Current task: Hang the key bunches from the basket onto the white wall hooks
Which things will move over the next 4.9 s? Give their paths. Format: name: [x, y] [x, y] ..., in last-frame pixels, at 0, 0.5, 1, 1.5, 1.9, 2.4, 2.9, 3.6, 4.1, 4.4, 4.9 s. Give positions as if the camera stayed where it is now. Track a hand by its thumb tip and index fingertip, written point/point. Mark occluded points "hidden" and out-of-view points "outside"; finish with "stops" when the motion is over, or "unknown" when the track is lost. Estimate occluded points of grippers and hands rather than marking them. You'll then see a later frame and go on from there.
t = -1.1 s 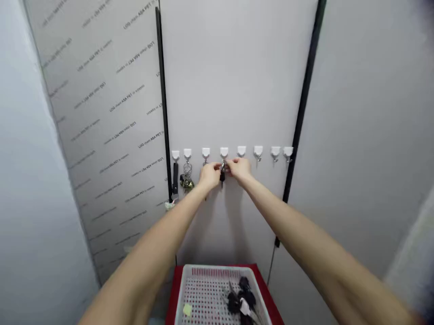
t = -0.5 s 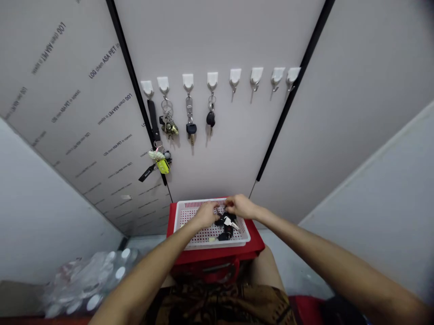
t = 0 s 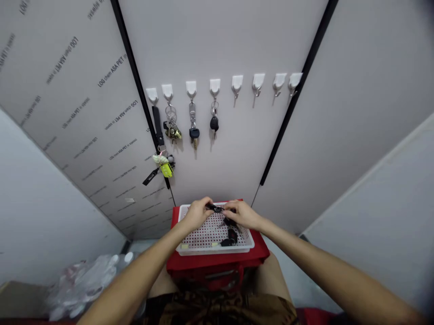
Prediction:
bunch of several black-headed keys: [217, 209] [216, 198] [216, 194] [216, 191] [218, 188] [229, 135] [234, 105] [234, 110] stops
black-headed keys on ring: hidden [232, 220] [232, 220] [232, 220] [232, 220] [232, 220] [232, 220] [229, 221] [227, 218] [236, 188] [254, 116]
left hand: [212, 212]/[215, 208] [206, 199]/[211, 199] [213, 193]/[211, 191] [210, 185]/[213, 183] [214, 179]/[218, 178] [220, 142]/[226, 130] [229, 114]/[230, 100] [226, 229]/[226, 218] [217, 221]/[221, 220] [219, 196]/[222, 190] [253, 132]/[255, 113]
right hand: [223, 212]/[225, 217] [220, 194]/[218, 197] [218, 191]/[217, 193] [219, 188]/[215, 185] [221, 182]/[221, 183] [234, 125]/[235, 129] [240, 93]/[237, 100] [236, 221]/[231, 216] [233, 210]/[228, 209] [236, 183]/[233, 179] [261, 101]/[260, 99]

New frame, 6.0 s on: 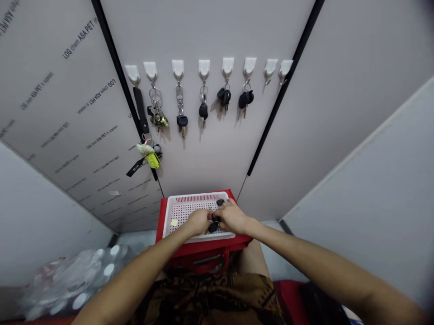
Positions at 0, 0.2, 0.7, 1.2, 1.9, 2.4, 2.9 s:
key bunch with black fob: [214, 223] [213, 218] [229, 189] [265, 99] [262, 101] stops
left hand: [207, 221]/[211, 221] [213, 228]/[212, 226] [221, 184]/[222, 176] [258, 118]/[267, 97] [219, 191]/[223, 184] [213, 210]/[220, 206] [219, 202]/[223, 195]
right hand: [221, 224]/[215, 219] [218, 218]/[216, 219] [227, 175]/[228, 177] [274, 85]/[273, 87] [235, 171]/[230, 168] [220, 202]/[221, 203] [219, 196]/[217, 198]

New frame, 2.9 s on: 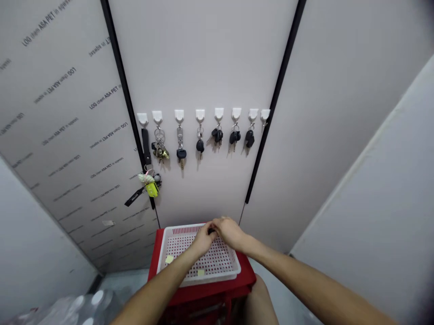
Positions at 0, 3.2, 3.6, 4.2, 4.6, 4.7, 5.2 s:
black strap keychain with lime tag: [149, 172] [149, 172] [149, 172] [149, 172] [147, 171] [148, 172] [128, 144]
key bunch with brass charm: [160, 150] [160, 150] [160, 150] [160, 150] [160, 150] [160, 150] [159, 135]
black-headed key: [212, 230] [262, 134] stops

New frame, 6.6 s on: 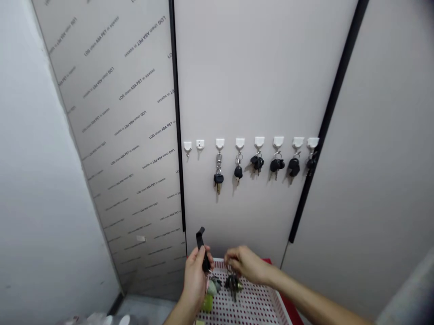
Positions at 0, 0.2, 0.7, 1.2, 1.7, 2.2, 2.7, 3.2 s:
black strap keychain with lime tag: [207, 275] [209, 277] [216, 291] stops
black keys on silver clip: [218, 178] [218, 178] [218, 178] [218, 145] [248, 276] [271, 301] [271, 301] hidden
small black key bunch: [238, 172] [238, 172] [241, 168] [253, 144] [261, 271] [277, 289] stops
bunch of several black-headed keys: [257, 162] [257, 162] [257, 162] [257, 162] [257, 162] [257, 162] [266, 143] [261, 150]
left hand: [206, 247]/[210, 250] [215, 260]/[217, 256] [220, 205]/[214, 194] [214, 140]/[216, 144] [249, 262]/[257, 264] [216, 157]/[213, 142] [255, 164]/[255, 154] [270, 153]/[269, 156]
right hand: [233, 263]/[225, 269] [234, 259]/[227, 264] [242, 164]/[240, 165] [250, 131]/[246, 135] [249, 253]/[245, 257] [269, 172]/[270, 162] [283, 136]/[276, 140] [284, 166]/[285, 158]

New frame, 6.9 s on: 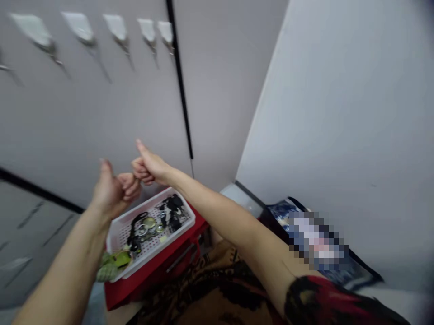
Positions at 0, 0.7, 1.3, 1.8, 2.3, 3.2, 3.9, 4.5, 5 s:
black strap keychain with lime tag: [125, 250] [125, 250] [107, 261] [66, 242] outside outside outside stops
key bunch with brass charm: [149, 226] [149, 226] [149, 226] [149, 226] [149, 226] [149, 226] [143, 231] [128, 230] outside
left hand: [105, 161]/[123, 190] [82, 224]/[94, 233] [101, 272]/[100, 252] [65, 237]/[80, 225] outside outside [126, 239]/[133, 231] [108, 223]/[109, 223] outside
right hand: [137, 142]/[143, 168] [95, 223]/[114, 232] [123, 241]/[123, 242] [56, 228]/[53, 219] outside outside [139, 234]/[139, 235] [112, 224]/[117, 230] outside

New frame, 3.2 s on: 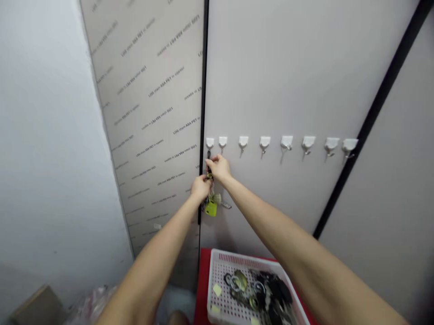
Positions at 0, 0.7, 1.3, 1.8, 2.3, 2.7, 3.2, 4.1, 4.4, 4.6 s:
key bunch with brass charm: [239, 284] [237, 286] [239, 275] [227, 171] [222, 166] [220, 170] stops
black keys on silver clip: hidden hidden hidden hidden hidden [264, 294] [261, 288] [254, 242] [243, 232] [246, 198]
left hand: [211, 180]/[213, 182] [234, 282]/[238, 279] [241, 258]/[241, 258] [230, 171]/[231, 163] [222, 169]/[221, 160] [251, 277]/[253, 266] [255, 282]/[258, 287] [247, 239]/[245, 239] [246, 214]/[248, 211] [246, 187]/[246, 182]
right hand: [206, 159]/[210, 161] [245, 290]/[243, 290] [244, 262]/[242, 270] [232, 159]/[231, 162] [228, 158]/[225, 161] [261, 266]/[258, 267] [269, 290]/[262, 285] [259, 231]/[258, 238] [247, 224]/[245, 228] [247, 185]/[246, 190]

